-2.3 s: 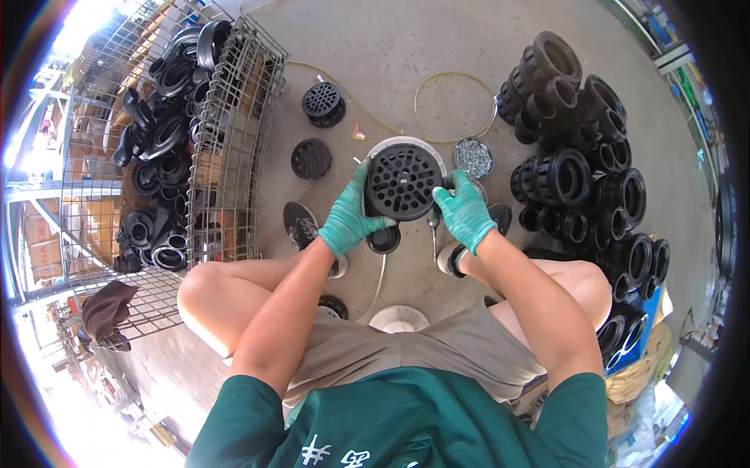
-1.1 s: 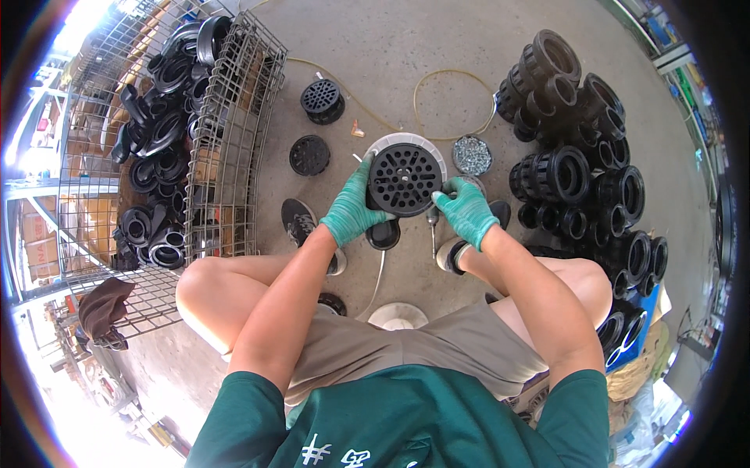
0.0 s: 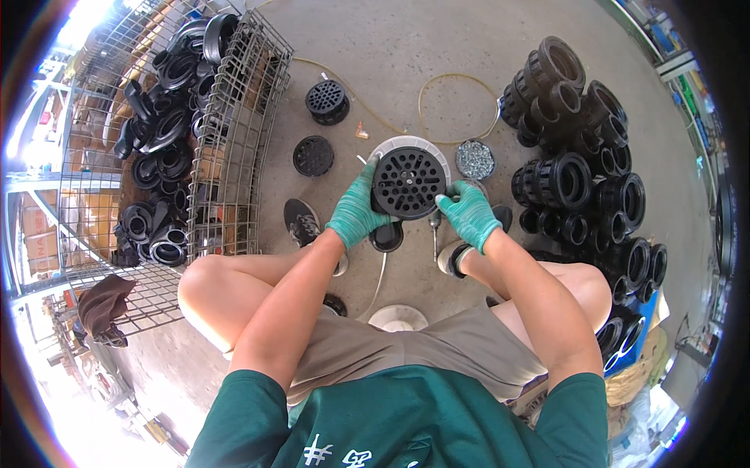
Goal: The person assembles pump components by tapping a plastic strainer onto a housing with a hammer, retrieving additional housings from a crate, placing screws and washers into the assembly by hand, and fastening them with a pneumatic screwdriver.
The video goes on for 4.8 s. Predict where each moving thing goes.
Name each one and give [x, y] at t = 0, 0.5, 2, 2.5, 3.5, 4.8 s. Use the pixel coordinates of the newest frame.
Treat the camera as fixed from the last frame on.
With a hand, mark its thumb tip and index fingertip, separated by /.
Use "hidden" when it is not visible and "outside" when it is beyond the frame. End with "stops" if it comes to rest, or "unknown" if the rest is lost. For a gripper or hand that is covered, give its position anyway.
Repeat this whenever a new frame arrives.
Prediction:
left hand: [373, 156]/[396, 162] [376, 162]/[392, 167] [375, 191]/[390, 136] [438, 135]/[441, 145] [380, 134]/[393, 130] [400, 163]/[413, 167]
right hand: [437, 197]/[442, 198] [437, 197]/[443, 197] [489, 166]/[485, 161] [499, 140]/[488, 137] [484, 208]/[478, 200] [481, 187]/[477, 184]

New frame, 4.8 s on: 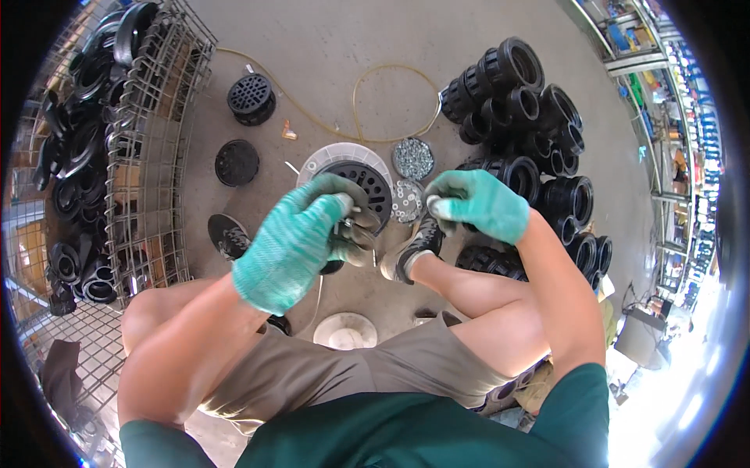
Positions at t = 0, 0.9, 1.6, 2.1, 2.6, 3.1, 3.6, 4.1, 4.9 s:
left hand: [348, 197]/[362, 197] [359, 221]/[373, 212] [350, 208]/[363, 202] [350, 205]/[358, 196] [360, 210]/[365, 197] [351, 201]/[369, 198] [360, 209]/[374, 198] [370, 218]/[378, 205] [334, 190]/[350, 195]
right hand: [436, 208]/[429, 201] [378, 234]/[372, 206] [406, 208]/[400, 196] [405, 216]/[398, 197] [384, 224]/[386, 209] [386, 216]/[387, 208] [391, 217]/[392, 202] [393, 220]/[389, 202] [423, 196]/[423, 183]

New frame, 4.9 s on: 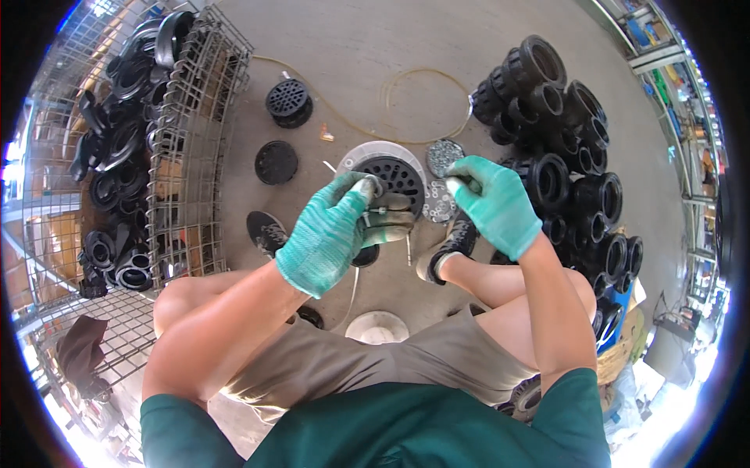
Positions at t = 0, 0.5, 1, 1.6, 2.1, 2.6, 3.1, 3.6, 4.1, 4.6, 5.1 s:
pneumatic screwdriver: hidden hidden hidden hidden hidden hidden hidden [534, 118] [547, 101] [530, 98] [532, 98]
silver screw with washer: hidden hidden [404, 200] [408, 210] [407, 221] [352, 171] [335, 154] [362, 165] [391, 177] [400, 176] [394, 170]
left hand: [369, 178]/[384, 185] [377, 182]/[395, 187] [393, 195]/[402, 198] [393, 213]/[407, 206] [404, 225]/[411, 222] [349, 174]/[351, 179] [332, 159]/[333, 162] [362, 173]/[365, 168] [385, 190]/[385, 179] [392, 188]/[391, 177] [392, 177]/[393, 167]
right hand: [454, 188]/[453, 177] [399, 232]/[399, 209] [417, 199]/[415, 198] [420, 198]/[415, 198] [415, 209]/[408, 199] [424, 230]/[426, 222] [423, 201]/[408, 195] [541, 111]/[516, 134] [550, 74]/[534, 76] [518, 75]/[509, 79] [521, 73]/[514, 79]

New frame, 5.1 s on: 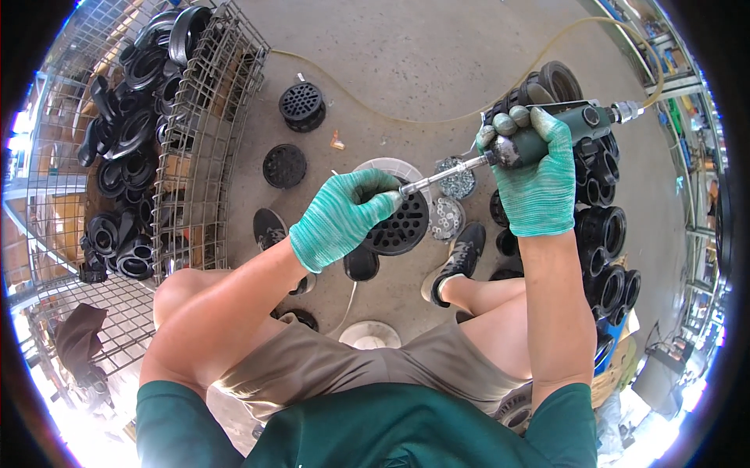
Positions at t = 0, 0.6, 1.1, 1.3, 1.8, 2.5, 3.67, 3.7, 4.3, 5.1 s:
pneumatic screwdriver: [545, 138] [511, 156] [490, 165] [477, 170] [449, 181] [512, 138] [422, 173] [423, 173] [457, 164] [452, 170]
left hand: [397, 201]/[399, 191] [396, 196]/[393, 182] [397, 191]/[395, 182] [398, 190]/[397, 180] [398, 201]/[395, 180] [381, 174]/[391, 169] [401, 179]/[409, 165] [400, 180]/[409, 165] [403, 183]/[414, 173] [413, 195]/[422, 178]
right hand: [537, 111]/[529, 117] [472, 156]/[476, 122] [444, 168]/[456, 129] [426, 178]/[438, 135] [410, 195]/[411, 161] [463, 150]/[465, 116] [405, 202]/[416, 173] [406, 201]/[416, 173] [428, 193]/[432, 166] [431, 205]/[434, 176]

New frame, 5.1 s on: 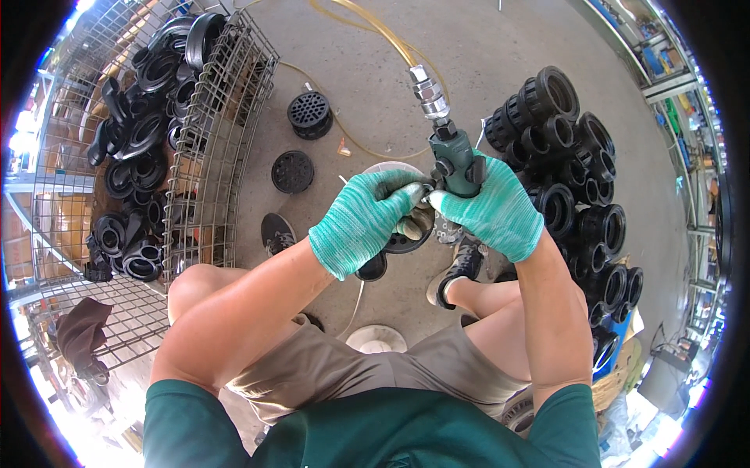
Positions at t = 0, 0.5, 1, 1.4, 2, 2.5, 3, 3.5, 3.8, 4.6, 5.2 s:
pneumatic screwdriver: [457, 166] [463, 171] [468, 181] [460, 182] [463, 184] [468, 180] [510, 153] [547, 148] [549, 149] [525, 157] [493, 196]
silver screw with washer: [425, 193] [429, 194] [427, 193] [426, 193] [428, 189] [432, 186] [411, 191] [411, 207] [412, 206] [407, 212] [405, 235]
left hand: [421, 190]/[429, 176] [426, 208]/[434, 182] [430, 187]/[434, 189] [419, 188]/[431, 183] [435, 211]/[422, 184] [425, 204]/[429, 171] [405, 200]/[403, 189] [407, 220]/[404, 208] [405, 217]/[403, 207] [403, 222]/[399, 207] [406, 239]/[402, 228]
right hand: [439, 198]/[440, 172] [435, 192]/[444, 184] [445, 192]/[438, 192] [434, 199]/[430, 191] [437, 186]/[431, 182] [445, 173]/[437, 172] [491, 137]/[489, 132] [549, 112]/[539, 110] [554, 113]/[543, 111] [508, 143]/[514, 124] [461, 199]/[472, 166]

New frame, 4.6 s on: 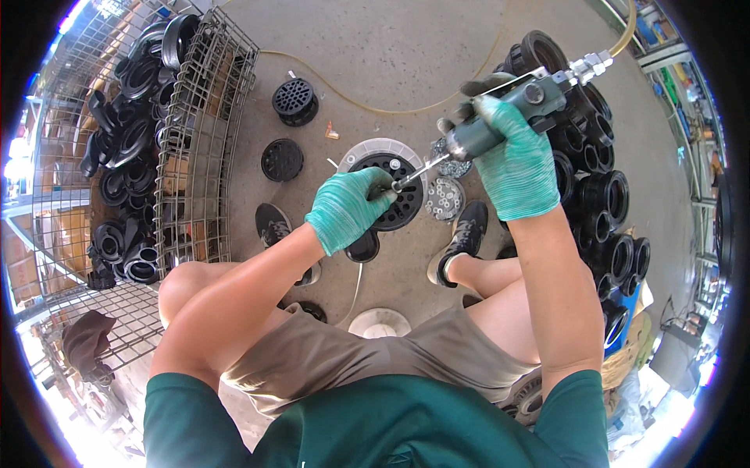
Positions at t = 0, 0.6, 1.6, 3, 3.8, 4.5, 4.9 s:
pneumatic screwdriver: [506, 117] [476, 162] [433, 211] [432, 137] [422, 147] [440, 145] [479, 129]
silver screw with washer: [394, 188] [395, 213] hidden [397, 215] stops
left hand: [390, 199]/[385, 184] [396, 217]/[392, 206] [402, 221]/[397, 198] [387, 165]/[398, 146] [383, 179]/[396, 145] [392, 171]/[398, 151] [378, 173]/[378, 162]
right hand: [485, 102]/[491, 83] [442, 167]/[451, 132] [397, 235]/[390, 206] [400, 160]/[413, 138] [393, 164]/[407, 143] [401, 157]/[404, 146] [452, 115]/[456, 110]

